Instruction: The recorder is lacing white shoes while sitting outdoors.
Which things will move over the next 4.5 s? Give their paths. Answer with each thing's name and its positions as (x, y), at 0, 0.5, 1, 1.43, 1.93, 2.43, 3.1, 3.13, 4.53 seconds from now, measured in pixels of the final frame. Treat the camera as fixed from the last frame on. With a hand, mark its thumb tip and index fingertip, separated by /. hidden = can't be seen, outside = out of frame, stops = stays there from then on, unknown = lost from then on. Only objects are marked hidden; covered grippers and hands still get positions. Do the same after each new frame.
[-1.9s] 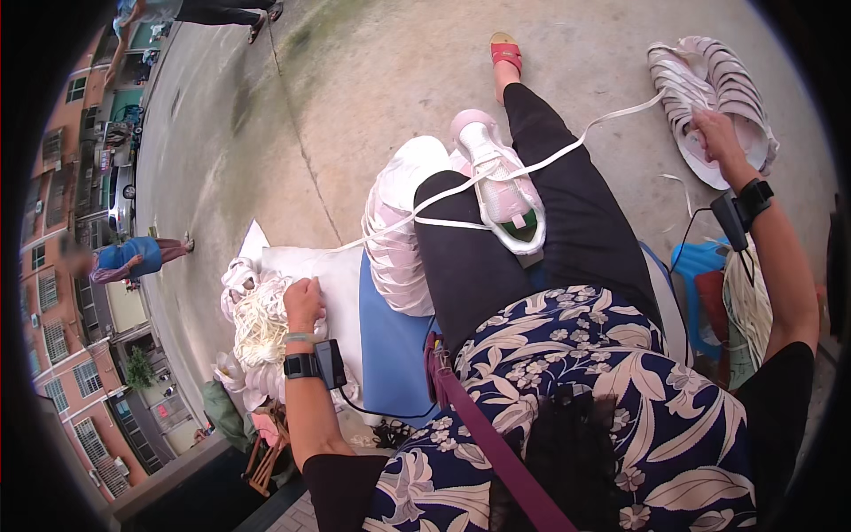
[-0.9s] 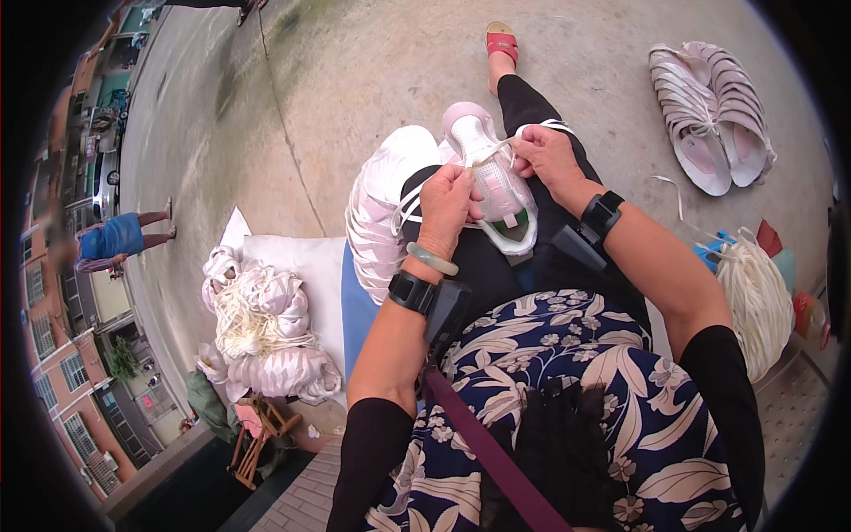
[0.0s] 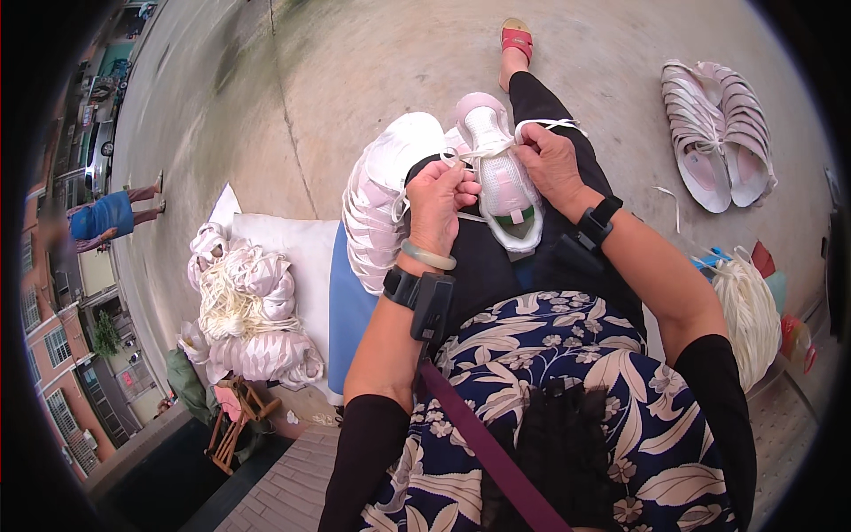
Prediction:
white and pink sneaker upper: (499, 173) (503, 173) (509, 177) (505, 166) (512, 165) (509, 166) (500, 147) (500, 148) (505, 169)
left hand: (457, 162)/(462, 170) (465, 163)/(471, 173) (481, 165)/(479, 173) (481, 153)/(468, 153) (494, 177)/(486, 169) (493, 176)/(482, 167) (490, 168)/(481, 168) (490, 168)/(481, 168) (467, 156)/(456, 146)
right hand: (518, 147)/(522, 141) (516, 166)/(536, 158) (527, 183)/(530, 150) (523, 171)/(531, 152) (533, 166)/(530, 151) (531, 164)/(526, 153) (491, 175)/(494, 169) (490, 174)/(493, 169) (613, 186)/(616, 174)

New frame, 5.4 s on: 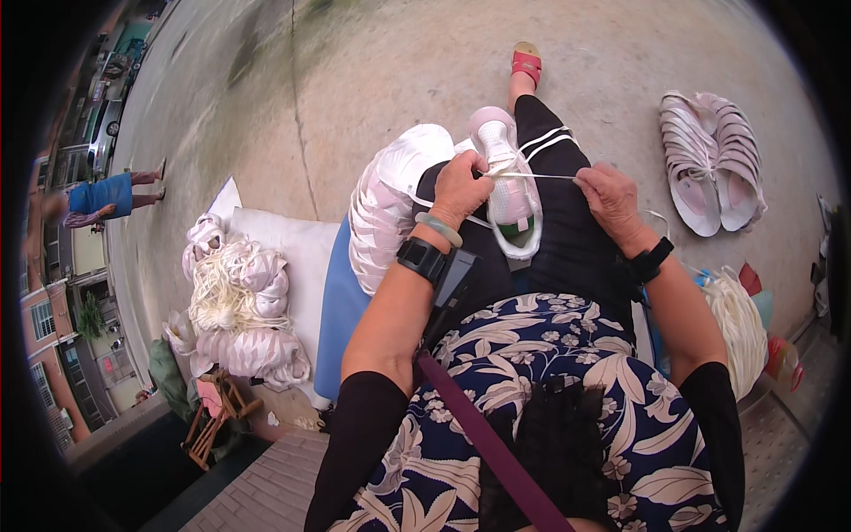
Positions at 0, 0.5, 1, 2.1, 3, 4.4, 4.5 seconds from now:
left hand: (487, 183)/(483, 174) (488, 178)/(486, 169) (485, 168)/(485, 165) (490, 179)/(482, 158) (483, 191)/(476, 174) (513, 170)/(508, 176) (504, 178)/(499, 184)
right hand: (577, 184)/(581, 183) (592, 200)/(593, 196) (559, 198)/(559, 193) (590, 229)/(590, 223) (540, 191)/(537, 185) (529, 186)/(523, 172) (530, 187)/(521, 167)

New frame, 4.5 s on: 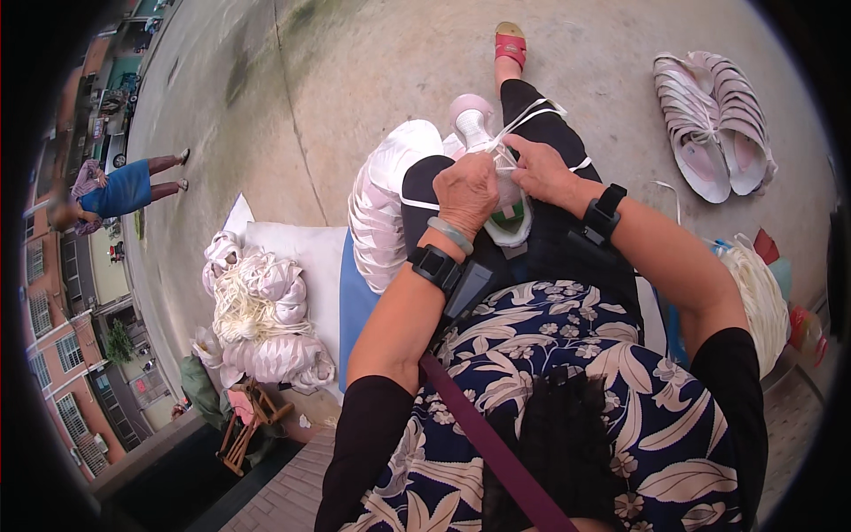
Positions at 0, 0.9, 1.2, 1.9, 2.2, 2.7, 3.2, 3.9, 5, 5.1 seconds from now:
left hand: (487, 166)/(483, 172) (436, 195)/(432, 185) (475, 175)/(469, 167) (476, 176)/(481, 160) (479, 181)/(492, 153) (485, 185)/(496, 152) (458, 184)/(454, 188) (402, 231)/(401, 233) (464, 205)/(458, 184) (461, 198)/(455, 186)
right hand: (516, 171)/(505, 152) (519, 131)/(516, 128) (512, 141)/(507, 138) (514, 146)/(515, 155) (517, 157)/(523, 161) (503, 152)/(527, 157) (499, 149)/(509, 149) (516, 143)/(518, 150) (505, 135)/(504, 141) (505, 137)/(502, 146)

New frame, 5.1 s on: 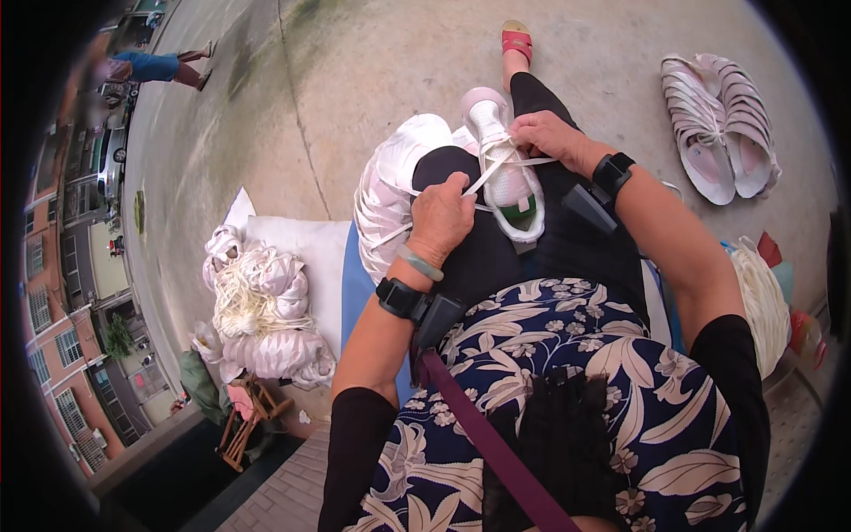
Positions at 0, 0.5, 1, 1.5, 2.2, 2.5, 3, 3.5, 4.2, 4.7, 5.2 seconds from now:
left hand: (472, 195)/(466, 182) (479, 194)/(468, 194) (484, 191)/(473, 192) (481, 188)/(469, 189) (436, 205)/(444, 195) (428, 244)/(434, 230) (386, 216)/(392, 204) (483, 182)/(476, 169) (468, 157)/(472, 152) (458, 173)/(458, 173) (383, 230)/(382, 229)
right hand: (517, 134)/(514, 143) (518, 151)/(517, 143) (516, 147)/(517, 147) (518, 145)/(522, 144) (510, 159)/(515, 148) (511, 159)/(514, 149) (540, 167)/(546, 164) (540, 164)/(547, 166) (518, 160)/(530, 174) (542, 157)/(543, 156) (645, 160)/(648, 157)

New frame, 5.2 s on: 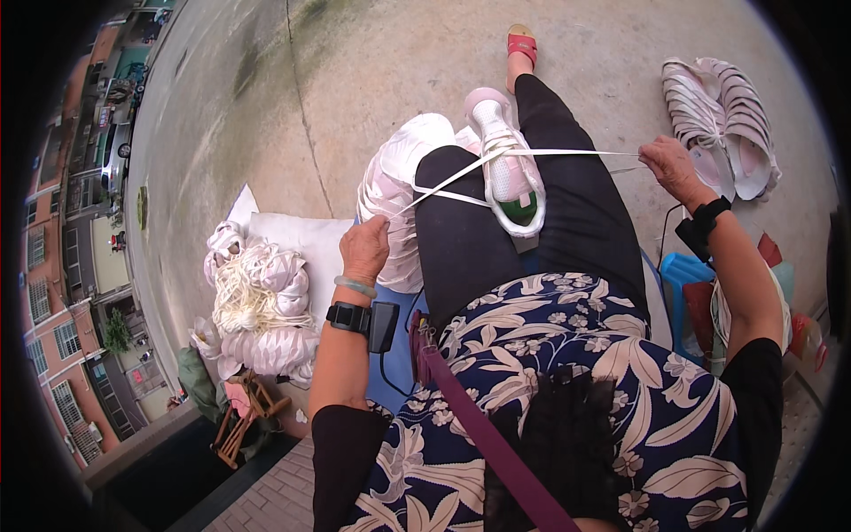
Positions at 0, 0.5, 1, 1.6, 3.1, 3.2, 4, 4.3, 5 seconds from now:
left hand: (385, 223)/(385, 223) (293, 289)/(295, 292) (460, 203)/(459, 215) (482, 155)/(481, 165) (474, 155)/(474, 156) (474, 154)/(475, 154) (475, 154)/(464, 153) (497, 185)/(484, 169) (497, 179)/(490, 175)
right hand: (644, 159)/(648, 156) (752, 159)/(751, 152) (567, 166)/(572, 176) (528, 142)/(527, 142) (527, 150)/(534, 149) (527, 149)/(536, 149) (526, 147)/(543, 150) (508, 178)/(511, 176) (494, 172)/(499, 169)

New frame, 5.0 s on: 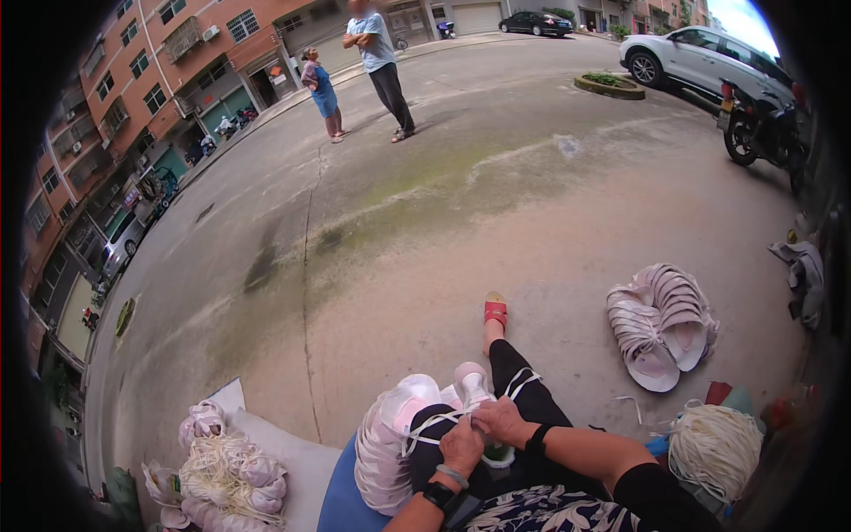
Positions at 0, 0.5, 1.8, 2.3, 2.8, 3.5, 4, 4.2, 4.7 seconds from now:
white shoelace: (475, 410) (470, 406) (484, 409) (481, 409) (486, 410) (493, 408) (490, 405) stops
left hand: (476, 428)/(471, 426) (472, 421)/(469, 421) (457, 413)/(453, 413) (451, 401)/(460, 405) (468, 419)/(464, 412) (490, 417)/(489, 409) (488, 425)/(486, 407) (487, 428)/(484, 403) (492, 439)/(488, 434)
right hand: (474, 423)/(478, 421) (472, 419)/(474, 415) (529, 408)/(528, 401) (508, 415)/(510, 413) (584, 398)/(591, 401) (503, 424)/(505, 404) stops

